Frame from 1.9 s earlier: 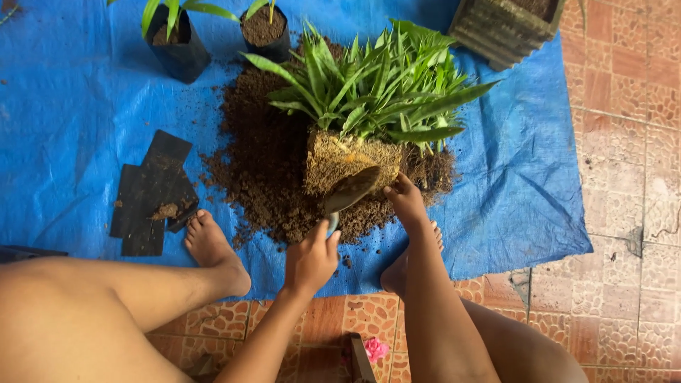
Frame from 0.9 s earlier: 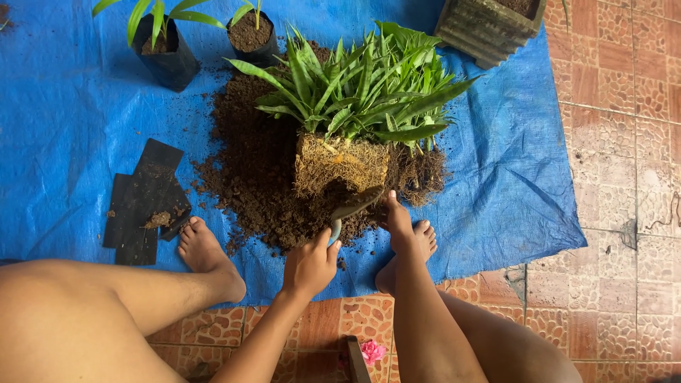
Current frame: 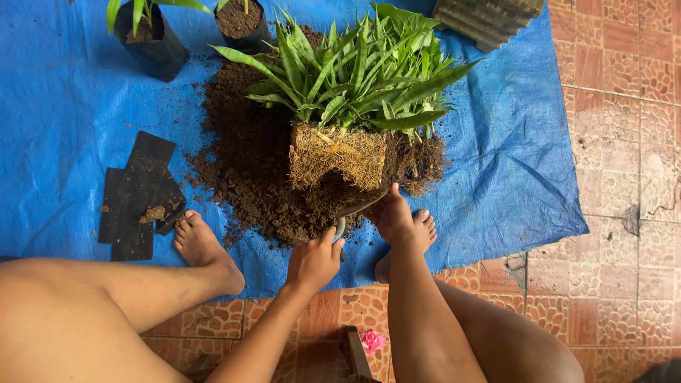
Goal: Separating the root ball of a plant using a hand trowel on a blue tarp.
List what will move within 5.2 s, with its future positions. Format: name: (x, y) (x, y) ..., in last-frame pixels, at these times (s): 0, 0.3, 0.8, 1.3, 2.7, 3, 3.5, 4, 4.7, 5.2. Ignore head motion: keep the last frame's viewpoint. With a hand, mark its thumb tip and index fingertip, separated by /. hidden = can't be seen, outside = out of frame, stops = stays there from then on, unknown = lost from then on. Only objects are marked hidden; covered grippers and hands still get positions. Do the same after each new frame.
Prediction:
hand trowel with grey-blue handle: (350, 212) (351, 213) (354, 219) (349, 209) (335, 197) (335, 199) (322, 213) (342, 218) (332, 210) (345, 214)
left hand: (342, 245)/(337, 235) (344, 246)/(338, 234) (347, 248)/(342, 238) (341, 240)/(335, 231) (334, 231)/(327, 223) (333, 232)/(324, 223) (321, 241)/(321, 245) (339, 242)/(341, 253) (338, 242)/(333, 241) (345, 243)/(338, 241)

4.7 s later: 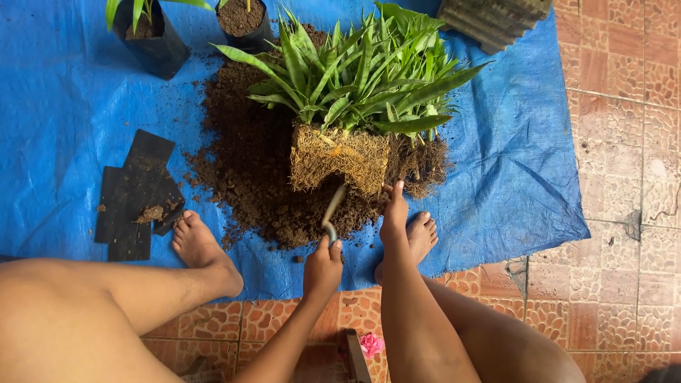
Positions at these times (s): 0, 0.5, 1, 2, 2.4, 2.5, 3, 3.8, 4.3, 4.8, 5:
hand trowel with grey-blue handle: (332, 210) (345, 214) (344, 215) (325, 206) (323, 210) (312, 206) (315, 207) (324, 204) stops
left hand: (338, 242)/(332, 240) (345, 243)/(337, 241) (336, 238)/(338, 243) (329, 240)/(320, 238) (319, 242)/(310, 237) (313, 243)/(304, 239) (316, 239)/(306, 233) (320, 237)/(314, 230) (326, 237)/(320, 230) (321, 234)/(315, 225) (317, 234)/(311, 224)
right hand: (405, 180)/(386, 186) (406, 180)/(387, 185) (412, 185)/(400, 189) (395, 181)/(387, 185) (383, 152)/(396, 146) stops

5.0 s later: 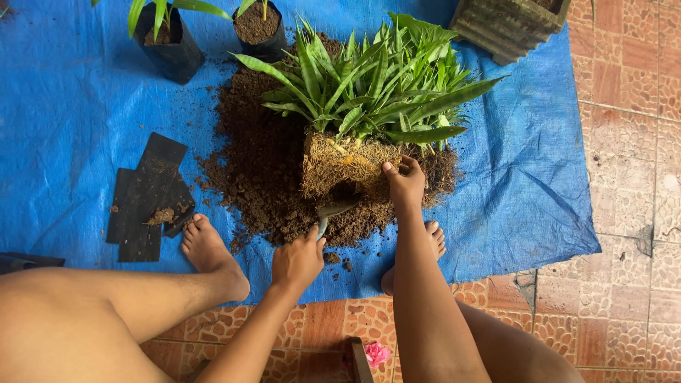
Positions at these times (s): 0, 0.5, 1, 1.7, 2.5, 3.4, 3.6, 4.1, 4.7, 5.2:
hand trowel with grey-blue handle: (331, 211) (307, 180) (313, 184) (311, 191) (313, 196) (331, 188) (330, 195) (341, 203) (341, 205) (332, 200)
leafy green plant with root ball: (352, 120) (350, 116) (352, 120) (351, 118) (349, 118) (328, 116) (328, 116) (342, 123) stops
left hand: (321, 239)/(315, 229) (285, 218)/(283, 202) (287, 217)/(285, 205) (292, 228)/(287, 216) (288, 223)/(287, 210) (307, 212)/(305, 201) (307, 219)/(306, 210) (311, 226)/(314, 214) (312, 230)/(316, 218) (307, 226)/(307, 214)
right hand: (384, 161)/(402, 157) (382, 159)/(399, 156) (383, 160)/(399, 158) (381, 160)/(398, 158) (383, 159)/(399, 158) (425, 194)/(418, 176) (399, 189)/(396, 175) (380, 167)/(384, 174) (374, 166)/(380, 171) (376, 168)/(377, 175)

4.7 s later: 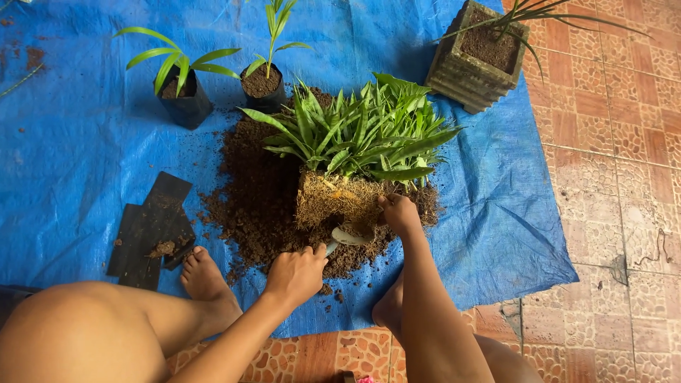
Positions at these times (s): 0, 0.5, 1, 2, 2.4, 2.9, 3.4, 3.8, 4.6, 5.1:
hand trowel with grey-blue handle: (346, 235) (339, 230) (335, 249) (350, 245) (344, 248) (339, 247) (349, 244) stops
left hand: (320, 259)/(323, 248) (316, 255)/(315, 244) (317, 277)/(316, 262) (322, 274)/(325, 258) (308, 276)/(318, 257) (312, 278)/(317, 259) (322, 270)/(326, 254) (325, 271)/(324, 259) (330, 276)/(327, 265) (331, 271)/(327, 260)

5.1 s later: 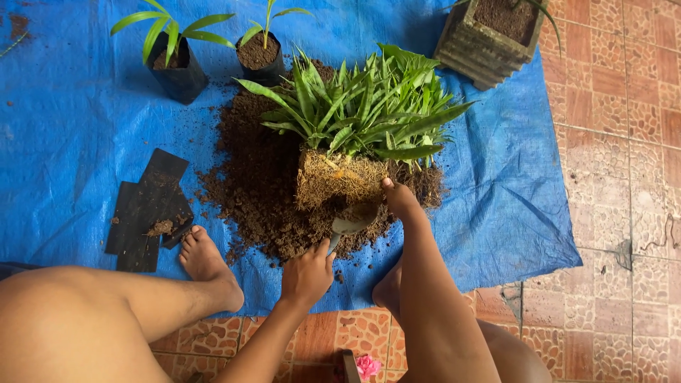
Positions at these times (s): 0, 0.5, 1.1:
hand trowel with grey-blue handle: (348, 223) (338, 217) (327, 208)
left hand: (332, 254)/(328, 243) (320, 247)/(317, 235) (311, 240)/(307, 227)

